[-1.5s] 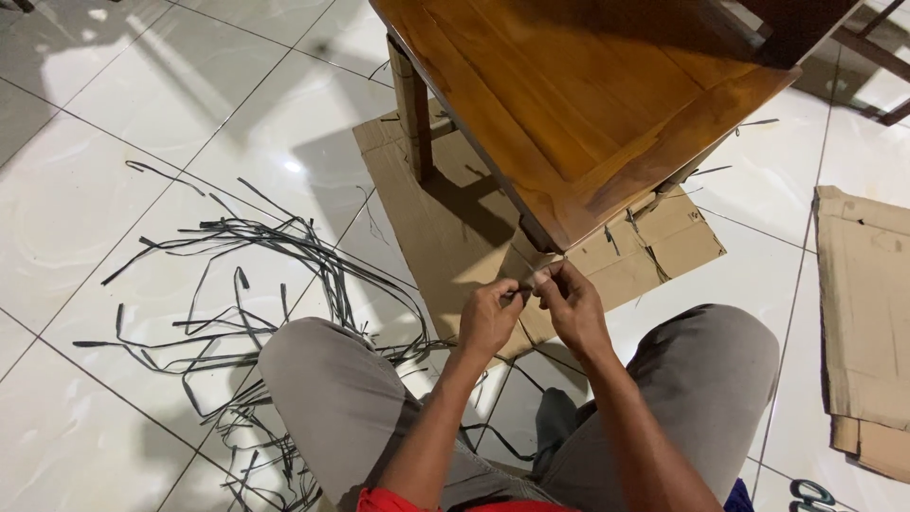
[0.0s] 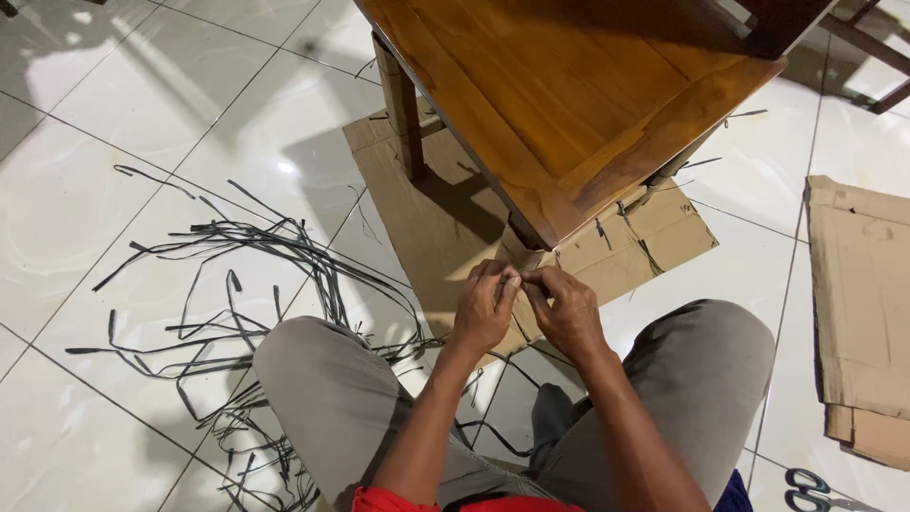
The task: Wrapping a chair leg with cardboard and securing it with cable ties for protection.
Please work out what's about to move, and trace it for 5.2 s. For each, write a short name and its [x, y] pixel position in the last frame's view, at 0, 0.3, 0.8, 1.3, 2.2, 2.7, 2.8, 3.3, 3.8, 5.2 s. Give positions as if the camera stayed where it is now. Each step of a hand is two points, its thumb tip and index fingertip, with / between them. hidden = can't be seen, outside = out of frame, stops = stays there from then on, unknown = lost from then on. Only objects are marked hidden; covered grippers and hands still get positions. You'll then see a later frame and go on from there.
left hand: [511, 274]/[514, 278] [510, 274]/[513, 273] [490, 279]/[500, 274] [497, 281]/[498, 281] [503, 288]/[507, 275] [501, 292]/[500, 288] [498, 287]/[493, 285] [491, 280]/[478, 280] [496, 285]/[513, 280] [508, 292]/[520, 288]
right hand: [526, 285]/[525, 281] [527, 283]/[526, 281] [522, 285]/[524, 285] [523, 284]/[525, 287] [518, 286]/[522, 289] [518, 290]/[521, 284] [519, 292]/[523, 285] [541, 277]/[546, 275] [540, 293]/[531, 282] [529, 286]/[520, 278]

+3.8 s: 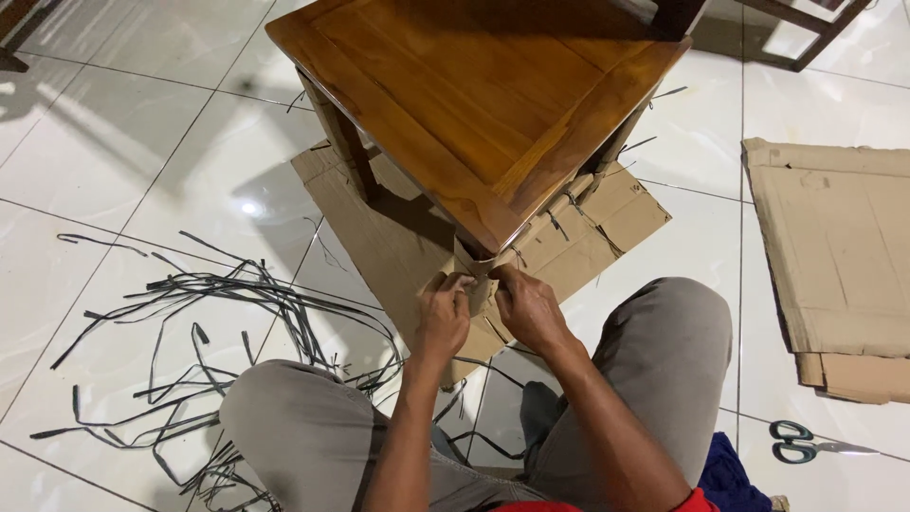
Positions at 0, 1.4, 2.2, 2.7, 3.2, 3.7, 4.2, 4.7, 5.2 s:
left hand: [459, 290]/[476, 284] [472, 296]/[483, 290] [461, 286]/[474, 284] [473, 274]/[484, 265] [474, 275]/[479, 270] [472, 274]/[477, 275] [472, 273]/[477, 272] [471, 279]/[472, 272] [467, 277]/[468, 275]
right hand: [503, 292]/[494, 282] [490, 287]/[481, 280] [486, 280]/[481, 278] [489, 279]/[485, 283] [487, 275]/[498, 277] [487, 279]/[485, 277] [485, 281]/[482, 282] [482, 281]/[481, 279] [476, 282]/[475, 280]

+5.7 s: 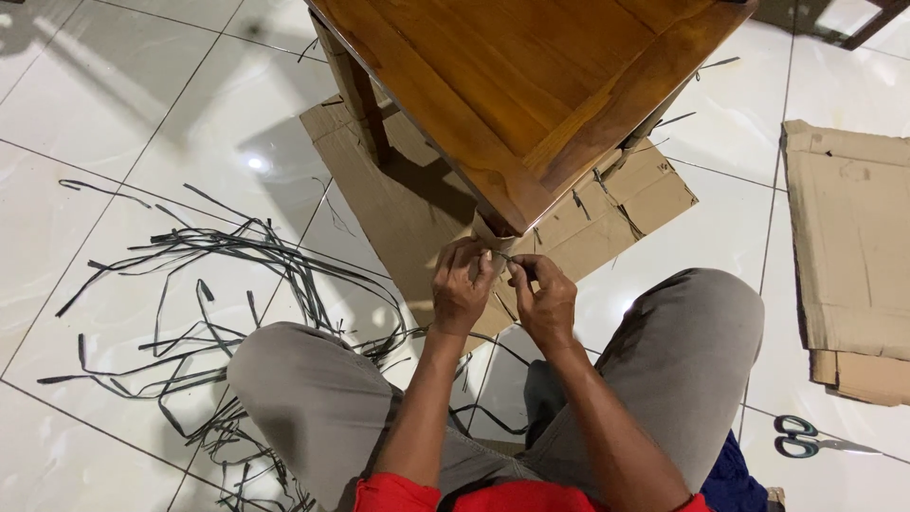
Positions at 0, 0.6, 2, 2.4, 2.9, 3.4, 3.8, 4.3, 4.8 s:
black cable tie: [502, 256] [503, 266] [469, 223] stops
black cable tie: hidden hidden [410, 302] [412, 299] [393, 301] [393, 301] [397, 303] [408, 253] [400, 241]
left hand: [487, 250]/[487, 248] [489, 249]/[488, 249] [355, 259]/[361, 255] [361, 263]/[370, 258] [359, 272]/[367, 267] [360, 277]/[370, 272] [374, 274]/[384, 271] [402, 246]/[402, 253] [364, 220]/[372, 221]
right hand: [513, 263]/[512, 262] [510, 278]/[509, 281] [456, 325]/[456, 318] [461, 328]/[459, 322] [439, 343]/[439, 344] [406, 341]/[392, 328] [415, 333]/[409, 318] [427, 248]/[417, 224] [429, 248]/[429, 253]

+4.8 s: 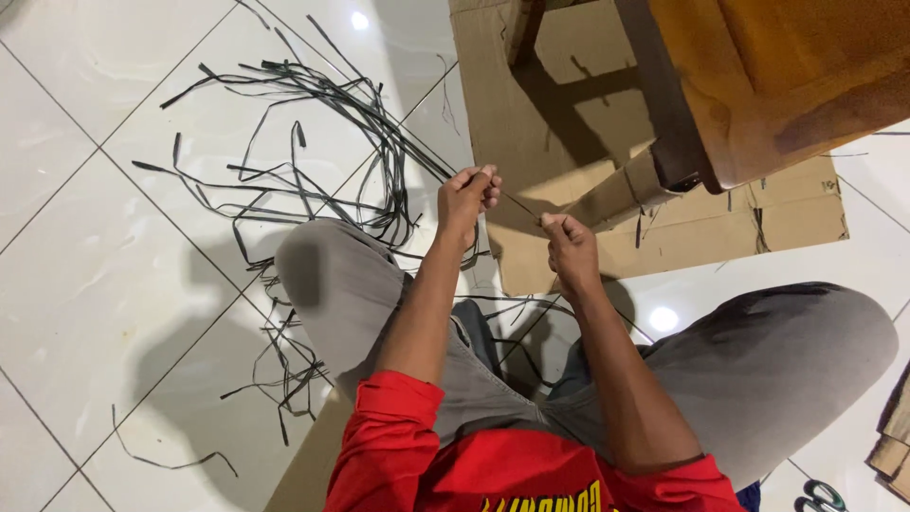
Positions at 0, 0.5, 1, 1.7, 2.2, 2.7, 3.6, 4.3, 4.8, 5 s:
black cable tie: [518, 203] [556, 205] [595, 246] [602, 245] [587, 239] [598, 250] [588, 259] [578, 273] stops
left hand: [489, 169]/[495, 172] [561, 196]/[554, 205] [574, 204]/[573, 200] [588, 204]/[604, 193] [574, 220]/[571, 219] [571, 243]/[572, 244] [584, 250]/[573, 261] [577, 273]/[575, 269] [585, 275]/[578, 277] [576, 281]/[577, 276]
right hand: [544, 221]/[542, 226] [566, 233]/[565, 222] [638, 261]/[635, 259] [641, 217]/[632, 223] [643, 226]/[636, 224] [645, 244]/[636, 248] [587, 276]/[592, 269] [570, 304]/[571, 289] [589, 263]/[591, 257] [595, 264]/[596, 258]

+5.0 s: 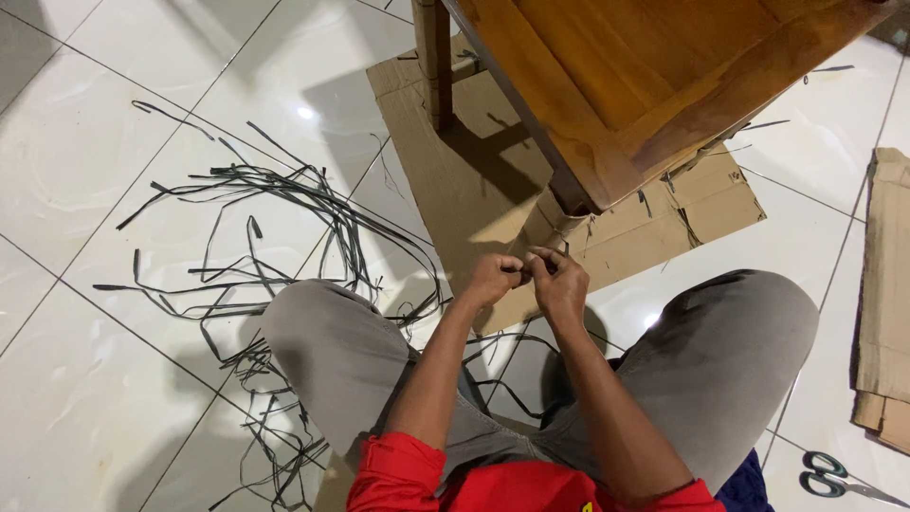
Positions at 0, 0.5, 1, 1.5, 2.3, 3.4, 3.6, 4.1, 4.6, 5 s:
black cable tie: [525, 266] [533, 257] [529, 261] [528, 256] [537, 258] [538, 253] [536, 254] [536, 256] [537, 269] [536, 269]
left hand: [524, 280]/[525, 275] [524, 264]/[524, 259] [519, 261]/[518, 262] [522, 252]/[521, 255] [535, 252]/[527, 251] [522, 246]/[522, 246] [519, 246]/[520, 241] [518, 254]/[521, 242] [513, 250]/[517, 244] [532, 258]/[531, 262]
right hand: [532, 259]/[534, 253] [547, 263]/[536, 256] [539, 272]/[528, 259] [536, 266]/[535, 260] [539, 265]/[539, 260] [551, 258]/[557, 257] [553, 258]/[554, 260] [550, 265]/[542, 263] stops

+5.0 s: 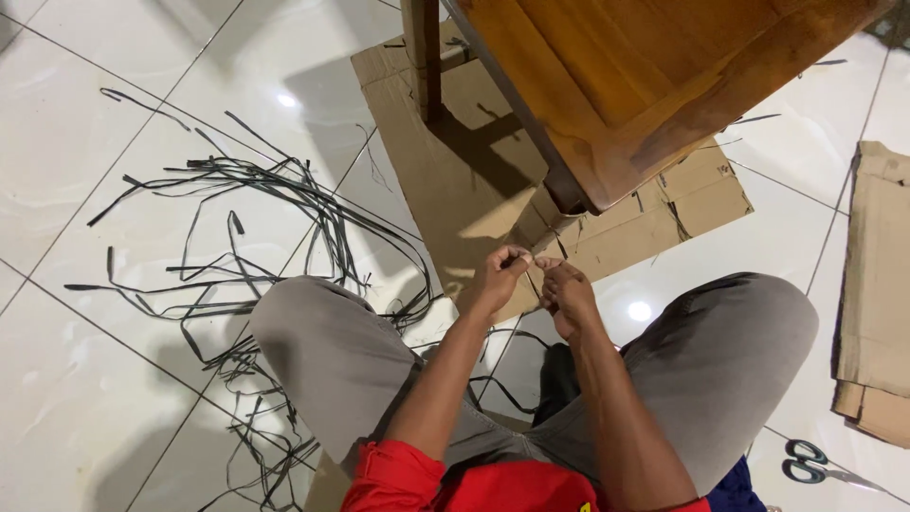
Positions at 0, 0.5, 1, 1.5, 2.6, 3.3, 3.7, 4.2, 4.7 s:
black cable tie: [532, 269] [533, 269] [532, 265] [529, 263] [524, 252] stops
left hand: [528, 257]/[527, 261] [535, 267]/[533, 266] [524, 273]/[527, 268] [519, 273]/[526, 266] [523, 243]/[501, 250] [525, 245]/[506, 249] [522, 245]/[502, 249] [524, 245]/[502, 250] [521, 242]/[516, 252]
right hand: [547, 270]/[539, 261] [535, 276]/[532, 276] [532, 259]/[536, 259] stops

